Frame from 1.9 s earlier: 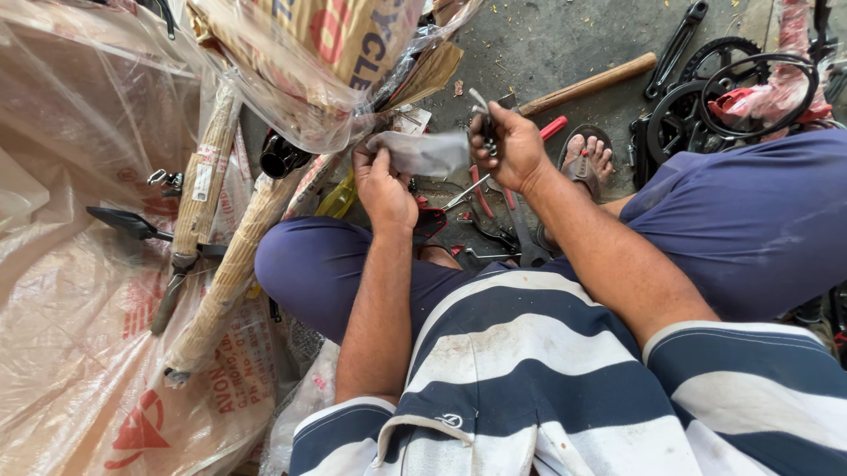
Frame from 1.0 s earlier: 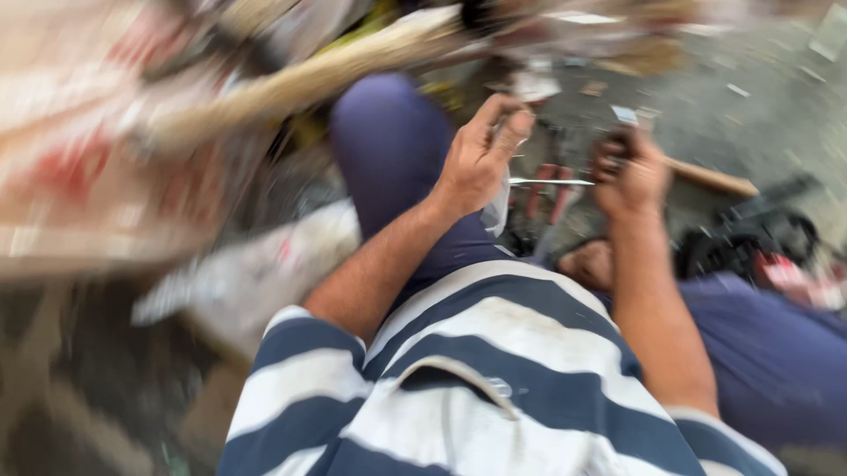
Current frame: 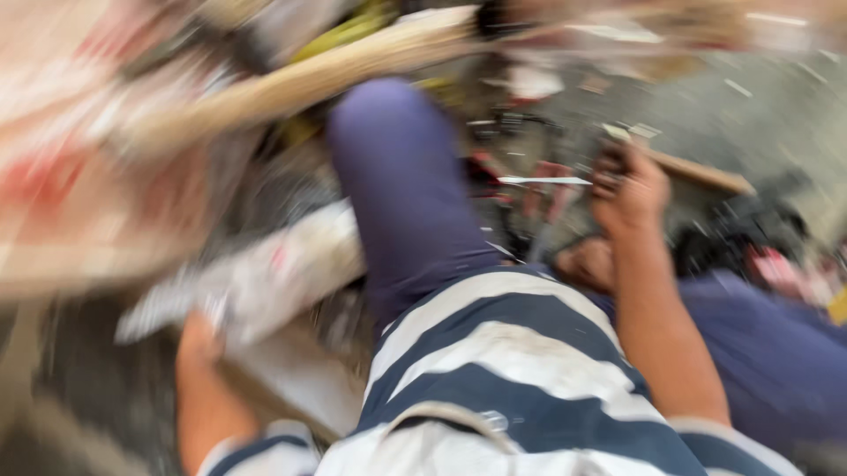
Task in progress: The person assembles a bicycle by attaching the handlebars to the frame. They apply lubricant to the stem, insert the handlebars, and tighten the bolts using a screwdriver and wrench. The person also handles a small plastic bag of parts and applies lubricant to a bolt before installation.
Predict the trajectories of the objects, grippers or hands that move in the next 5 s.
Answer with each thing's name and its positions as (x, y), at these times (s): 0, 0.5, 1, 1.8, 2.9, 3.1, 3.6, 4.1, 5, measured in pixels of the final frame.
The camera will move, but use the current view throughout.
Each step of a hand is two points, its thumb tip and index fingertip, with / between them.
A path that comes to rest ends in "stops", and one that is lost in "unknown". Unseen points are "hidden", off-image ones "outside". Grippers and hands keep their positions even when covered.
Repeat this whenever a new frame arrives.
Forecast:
handful of bolts and small metal brake fittings: (613, 156) (599, 158) (579, 153) (565, 202) (551, 178) (557, 188) (587, 198) (608, 193) (647, 183)
small black and silver fitting: hidden hidden hidden hidden (359, 205) (321, 347) hidden hidden hidden
left hand: (222, 305)/(208, 303) (237, 256)/(237, 259) (206, 184)/(176, 177) (538, 209)/(579, 184) (349, 224)/(355, 213) (316, 353)/(317, 345) (315, 329)/(314, 335) (298, 302)/(289, 300) unknown
right hand: (633, 136)/(613, 149) (621, 137)/(594, 145) (590, 135)/(565, 147) (624, 146)/(533, 187) (544, 192)/(547, 187) (551, 197)/(551, 188) (582, 211)/(580, 203) (627, 189)/(627, 187) (650, 188)/(657, 173)

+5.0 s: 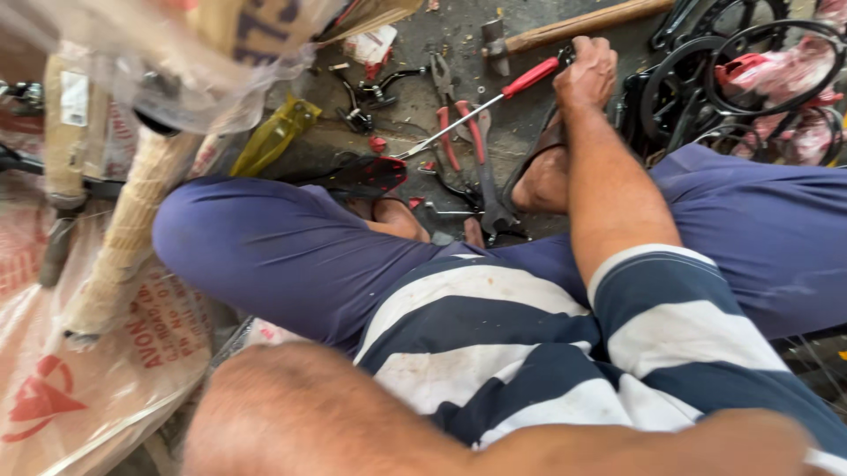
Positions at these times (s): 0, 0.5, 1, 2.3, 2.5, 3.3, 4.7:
bicycle frame wrapped in cardboard and plastic: (199, 79) (199, 79) (318, 17) outside outside outside outside
right hand: (574, 57)/(573, 37) (466, 96)/(471, 60) (806, 348)/(823, 343) outside outside outside outside

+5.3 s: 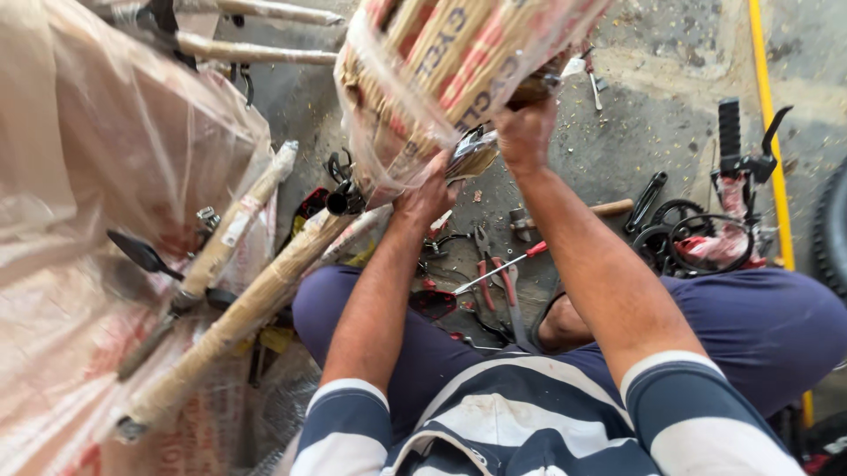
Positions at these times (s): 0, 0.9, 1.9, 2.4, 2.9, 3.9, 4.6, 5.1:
brown oil bottle with green nozzle: (533, 87) (511, 89) (510, 94) (506, 99) (500, 103) (520, 133) (526, 144) (550, 125)
right hand: (489, 102)/(500, 86) (473, 98)/(490, 85) (468, 100)/(487, 89) (462, 107)/(485, 89) (454, 109)/(478, 87) (487, 152)/(516, 112) (494, 158)/(523, 119) (515, 142)/(544, 108)

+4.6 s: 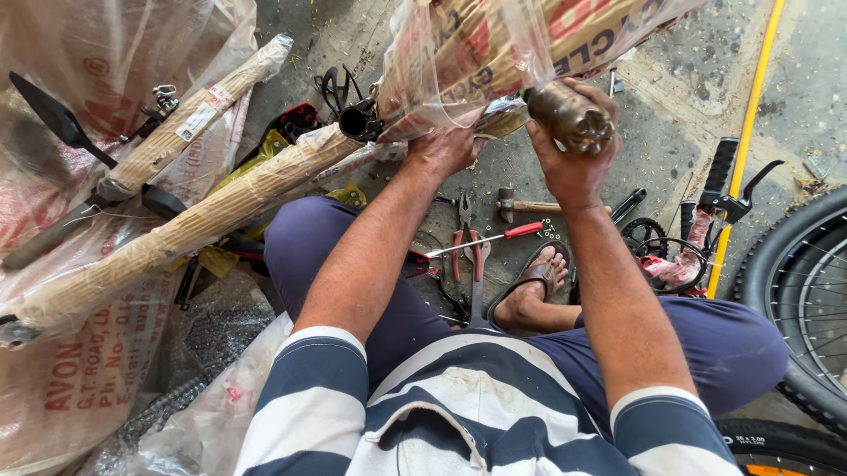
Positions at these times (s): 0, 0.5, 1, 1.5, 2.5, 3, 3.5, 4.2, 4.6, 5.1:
bicycle frame wrapped in cardboard and plastic: (401, 99) (402, 102) (401, 102) (402, 100) (359, 106) (338, 109) (369, 133) (389, 131) (385, 121) (366, 147)
brown oil bottle with green nozzle: (569, 115) (594, 104) (591, 95) (590, 99) outside hidden hidden hidden hidden hidden
black V-brake arm: (427, 205) (427, 205) (427, 205) (427, 205) (427, 205) (427, 205) (427, 205) (459, 220) hidden hidden
right hand: (528, 121)/(577, 86) (553, 111)/(593, 83) (541, 106)/(596, 70) (543, 114)/(593, 79) outside (633, 464)/(643, 464) (479, 221)/(478, 206) (440, 225)/(441, 210) (509, 214)/(514, 204) (475, 241)/(477, 226)

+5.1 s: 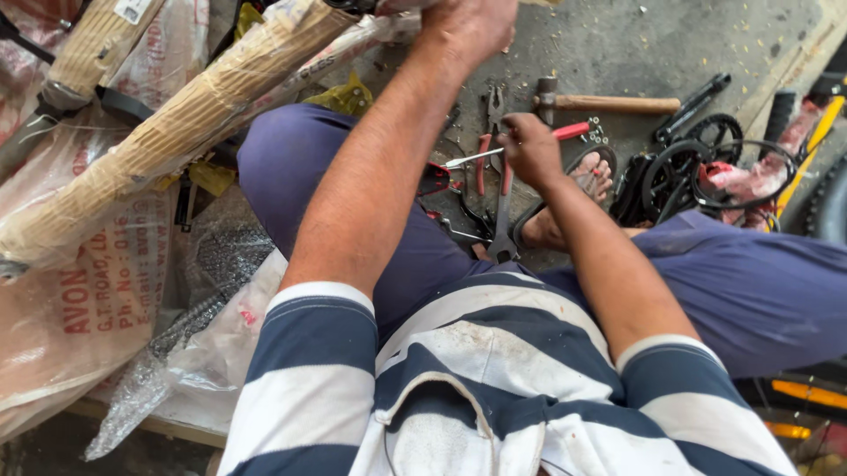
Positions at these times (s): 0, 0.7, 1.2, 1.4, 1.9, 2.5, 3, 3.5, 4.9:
bicycle frame wrapped in cardboard and plastic: (364, 11) (406, 8) outside outside outside outside outside outside outside
black V-brake arm: hidden (498, 125) (615, 37) outside hidden hidden hidden hidden hidden
black V-brake arm: hidden hidden (598, 84) outside hidden hidden hidden hidden (613, 91)
left hand: (498, 16)/(498, 9) (516, 16)/outside outside outside outside outside outside (482, 3)/outside outside
right hand: (500, 136)/(504, 117) (486, 136)/(486, 123) (592, 111)/(584, 77) outside outside outside outside unknown

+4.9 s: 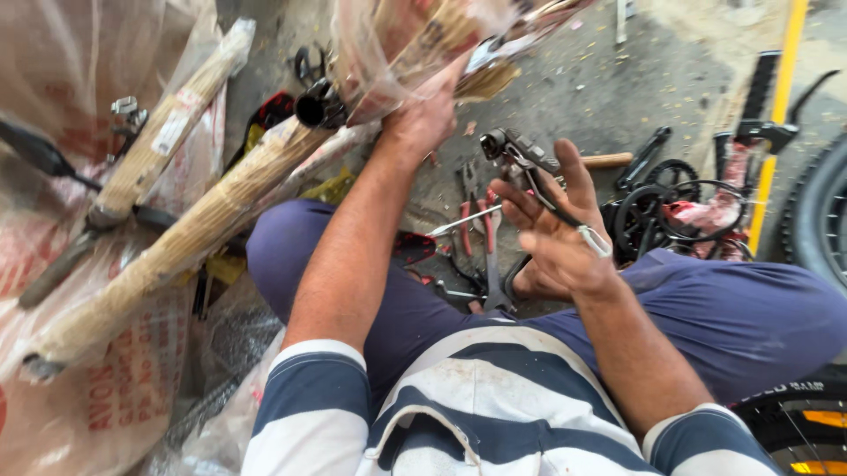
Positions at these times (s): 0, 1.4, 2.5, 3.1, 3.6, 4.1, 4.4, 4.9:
bicycle frame wrapped in cardboard and plastic: (364, 79) (405, 69) (437, 231) (426, 181) (321, 86) (307, 72) (296, 69) (284, 78)
black V-brake arm: (529, 172) (550, 65) (549, 200) hidden hidden hidden hidden hidden
left hand: (436, 94)/(470, 40) (469, 85)/(465, 79) (498, 190)/(498, 155) (498, 152)/(495, 134) (427, 104)/(425, 54) (428, 96)/(410, 33) (424, 93)/(397, 12) (406, 89)/(363, 8)
right hand: (531, 238)/(549, 152) (524, 75)/(544, 66) (550, 194)/(563, 176) (591, 144)/(604, 125) (579, 200)/(582, 191) (567, 204)/(569, 200) (571, 196)/(572, 189) (570, 186)/(573, 183)

